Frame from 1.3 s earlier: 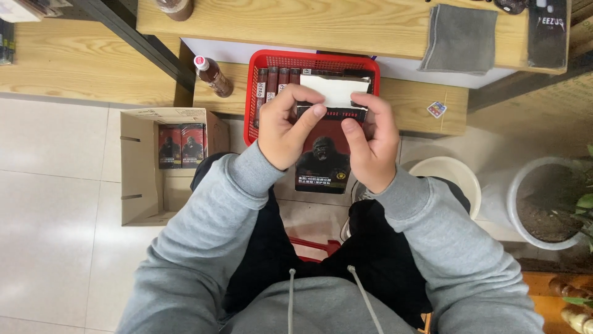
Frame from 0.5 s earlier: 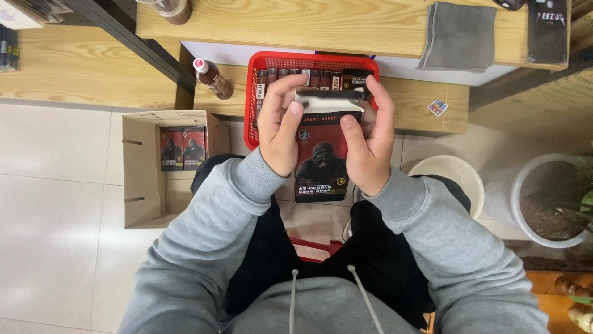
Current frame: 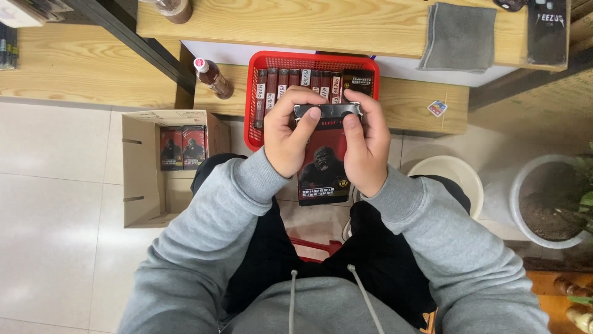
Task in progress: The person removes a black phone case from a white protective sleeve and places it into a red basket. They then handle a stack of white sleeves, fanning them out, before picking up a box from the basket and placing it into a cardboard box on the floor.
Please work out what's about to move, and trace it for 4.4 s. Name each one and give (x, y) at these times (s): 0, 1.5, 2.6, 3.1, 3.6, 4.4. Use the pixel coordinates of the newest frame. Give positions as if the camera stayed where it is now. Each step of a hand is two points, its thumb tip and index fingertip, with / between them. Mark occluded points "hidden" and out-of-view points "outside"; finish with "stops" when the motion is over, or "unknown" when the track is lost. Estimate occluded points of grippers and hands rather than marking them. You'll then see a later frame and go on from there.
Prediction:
red and black gorilla box: (325, 155) (329, 154) (294, 132) (316, 153) (295, 120) (305, 114)
left hand: (315, 105)/(325, 100) (329, 108)/(330, 108) (275, 93)/(295, 48) (318, 126)/(340, 95) (264, 79)/(322, 77) (301, 81)/(282, 62)
right hand: (353, 115)/(350, 92) (354, 102)/(348, 106) (282, 207)/(282, 153) (324, 156)/(333, 92) (284, 212)/(264, 170) (306, 142)/(314, 103)

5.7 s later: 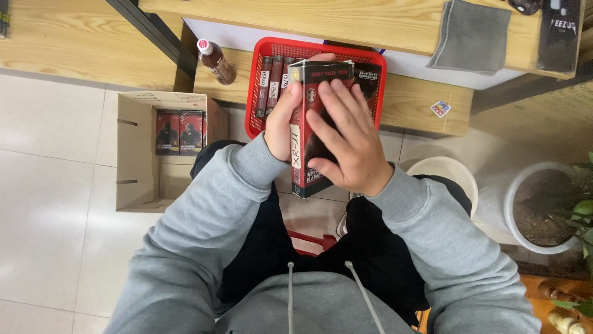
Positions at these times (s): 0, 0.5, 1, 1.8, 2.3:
red and black gorilla box: (318, 125) (311, 120) (311, 166) (104, 184) (202, 169)
left hand: (299, 83)/(333, 61) (285, 70)/(325, 56) (320, 126)/(333, 101) (79, 172)/(42, 163) (194, 166)/(199, 154)
right hand: (311, 166)/(306, 113) (302, 183)/(287, 134) (312, 151)/(322, 99) (351, 164)/(346, 153) (357, 169)/(353, 165)

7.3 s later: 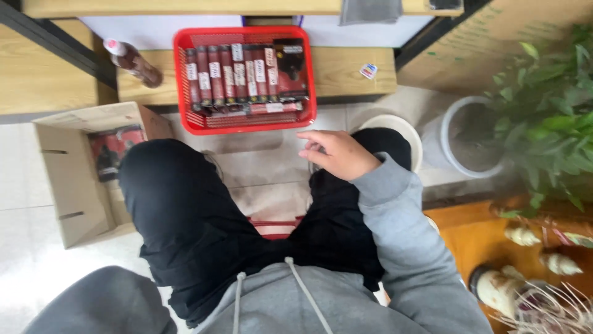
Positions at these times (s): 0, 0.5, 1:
right hand: (302, 152)/(296, 139) (299, 149)/(292, 136) (299, 138)/(292, 122)

